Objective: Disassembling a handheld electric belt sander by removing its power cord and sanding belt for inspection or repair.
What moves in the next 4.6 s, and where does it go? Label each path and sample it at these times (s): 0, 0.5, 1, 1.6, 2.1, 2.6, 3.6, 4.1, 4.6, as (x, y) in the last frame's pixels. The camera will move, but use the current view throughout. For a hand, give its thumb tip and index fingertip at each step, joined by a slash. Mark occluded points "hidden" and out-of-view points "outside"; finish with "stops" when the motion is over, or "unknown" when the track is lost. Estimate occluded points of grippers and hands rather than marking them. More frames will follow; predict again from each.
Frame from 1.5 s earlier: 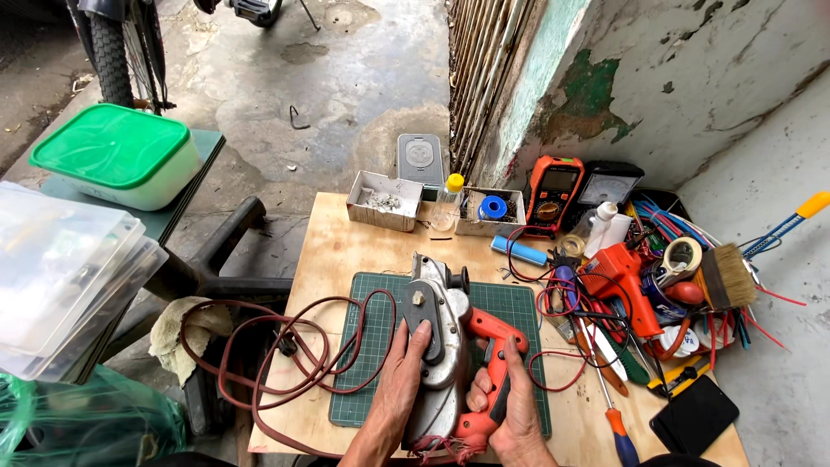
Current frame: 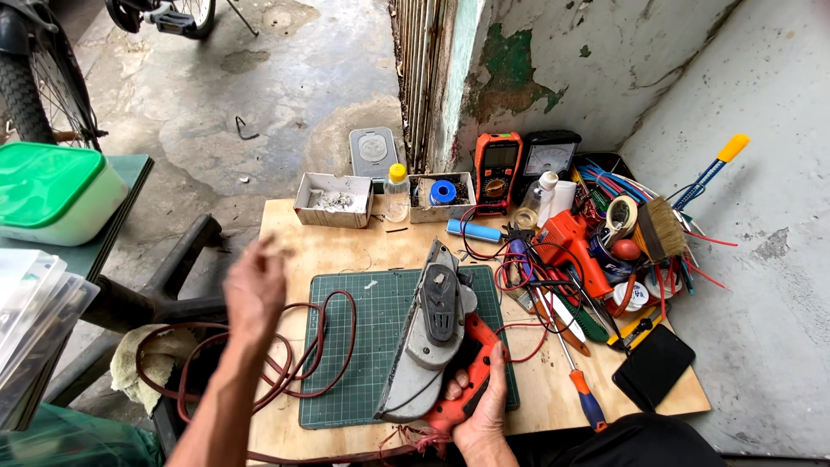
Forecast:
grey and red corded belt sander: (438, 340) (442, 340) (415, 338) (402, 304) (422, 325) (412, 326) (399, 339) (398, 332) (399, 330)
left hand: (286, 258)/(279, 232) (410, 347)/(395, 349) (397, 367)/(392, 349) (401, 336)/(383, 290) (386, 374)/(433, 290) (375, 370)/(334, 296) (327, 405)/(324, 381) (314, 347)/(327, 351) (315, 348)/(328, 352)
right hand: (502, 344)/(471, 375) (502, 338)/(473, 328) (468, 337)/(444, 321) (400, 352)/(383, 371) (479, 341)/(449, 337) (463, 345)/(445, 344) (441, 336)/(433, 346) (444, 318)/(468, 326) (522, 333)/(526, 334)

